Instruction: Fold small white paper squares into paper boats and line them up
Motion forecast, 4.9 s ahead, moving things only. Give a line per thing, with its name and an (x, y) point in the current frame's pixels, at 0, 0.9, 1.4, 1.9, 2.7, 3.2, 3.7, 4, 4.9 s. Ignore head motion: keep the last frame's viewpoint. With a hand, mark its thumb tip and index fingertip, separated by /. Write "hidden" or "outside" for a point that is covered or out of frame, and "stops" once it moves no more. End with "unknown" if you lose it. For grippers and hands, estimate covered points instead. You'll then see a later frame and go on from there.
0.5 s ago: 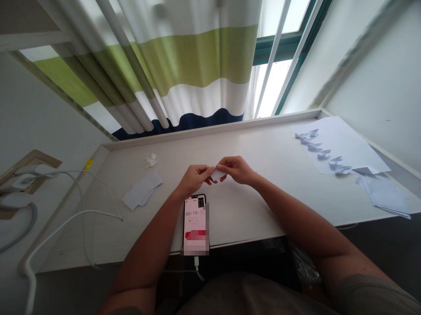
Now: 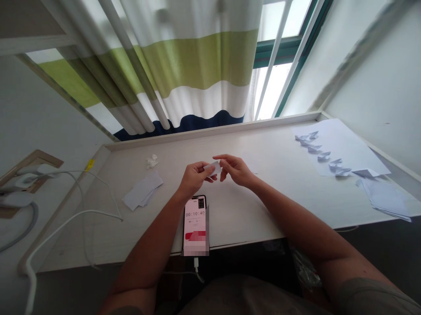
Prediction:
left hand: (219, 166)/(216, 169) (216, 165)/(215, 167) (218, 166)/(221, 168) (222, 171)/(225, 177) (222, 168)/(220, 172) (218, 167)/(218, 161) stops
right hand: (218, 163)/(212, 163) (218, 171)/(212, 166) (215, 168)/(214, 165) (217, 171)/(219, 170) (214, 167)/(219, 170) (215, 163)/(215, 166) (215, 167)/(219, 163) (214, 168)/(215, 165) (218, 164)/(217, 166)

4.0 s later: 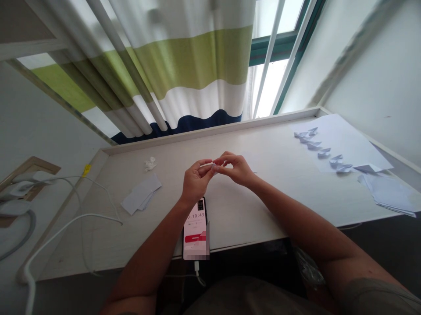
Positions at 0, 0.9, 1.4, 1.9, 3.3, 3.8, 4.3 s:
small folded white paper: (213, 166) (214, 170) (217, 172) (217, 172) (219, 174) (211, 168) (209, 167)
left hand: (220, 168)/(213, 161) (221, 171)/(215, 163) (220, 169)/(221, 171) (219, 170)/(220, 171) (222, 171)/(220, 175) (213, 164)/(213, 170) (215, 166)/(213, 171)
right hand: (211, 169)/(213, 166) (215, 165)/(214, 167) (214, 164)/(215, 165) (214, 165)/(215, 168) (213, 165)/(220, 173) (212, 169)/(216, 177) (209, 172)/(215, 180)

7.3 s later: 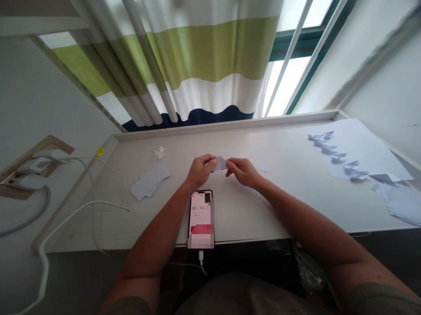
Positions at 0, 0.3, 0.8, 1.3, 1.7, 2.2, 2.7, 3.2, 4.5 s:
left hand: (219, 160)/(221, 163) (225, 163)/(222, 166) (222, 158)/(220, 161) (223, 163)/(221, 160) (225, 169)/(223, 156) (224, 167)/(224, 156) (226, 163)/(226, 158) stops
right hand: (223, 162)/(225, 172) (224, 160)/(225, 167) (221, 167)/(219, 159) (221, 170)/(218, 165) (223, 167)/(221, 162) (223, 166)/(221, 161) (224, 160)/(222, 162) (228, 158)/(226, 158) (227, 160)/(227, 160)

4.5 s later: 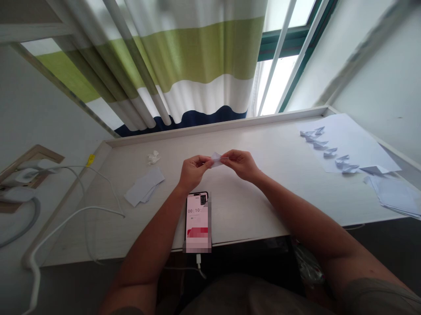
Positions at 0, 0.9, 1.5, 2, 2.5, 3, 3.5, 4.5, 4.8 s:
left hand: (217, 162)/(212, 161) (221, 163)/(218, 162) (218, 159)/(220, 164) (223, 165)/(220, 166) (220, 161)/(215, 159) (218, 160)/(212, 156) (218, 165)/(210, 160) (219, 161)/(212, 157) (219, 161)/(213, 157)
right hand: (220, 161)/(220, 161) (220, 161)/(219, 158) (219, 162)/(219, 164) (218, 162)/(220, 169) (218, 161)/(217, 162) (219, 168)/(213, 164) (220, 161)/(222, 159) stops

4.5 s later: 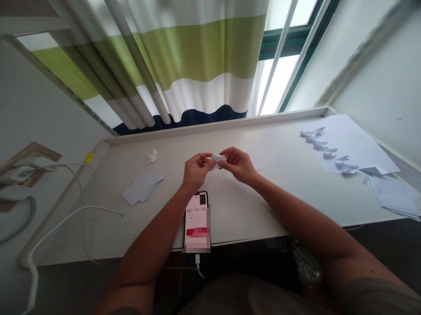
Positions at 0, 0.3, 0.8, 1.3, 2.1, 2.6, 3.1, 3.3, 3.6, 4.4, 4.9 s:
left hand: (219, 160)/(213, 156) (219, 160)/(213, 156) (218, 161)/(215, 161) (217, 164)/(213, 158) (216, 160)/(216, 158) (213, 157)/(211, 157) (213, 157)/(211, 157) (216, 157)/(211, 158) (218, 159)/(216, 162) stops
right hand: (217, 163)/(220, 156) (216, 164)/(220, 158) (218, 162)/(221, 160) (219, 159)/(219, 159) (219, 160)/(220, 163) (218, 167)/(215, 162) (220, 164)/(219, 166) (220, 168)/(218, 171) (218, 160)/(217, 164) (215, 169)/(219, 165) (216, 171)/(213, 159)

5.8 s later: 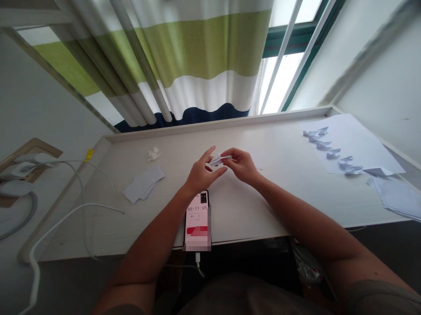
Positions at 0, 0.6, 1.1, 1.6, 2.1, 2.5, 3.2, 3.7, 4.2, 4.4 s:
left hand: (226, 168)/(220, 149) (217, 160)/(221, 158) (216, 163)/(216, 155) (218, 161)/(220, 157) (220, 163)/(222, 159) (218, 162)/(221, 157) (219, 161)/(223, 154) (219, 158)/(220, 156) (222, 157)/(220, 161) (224, 158)/(221, 163)

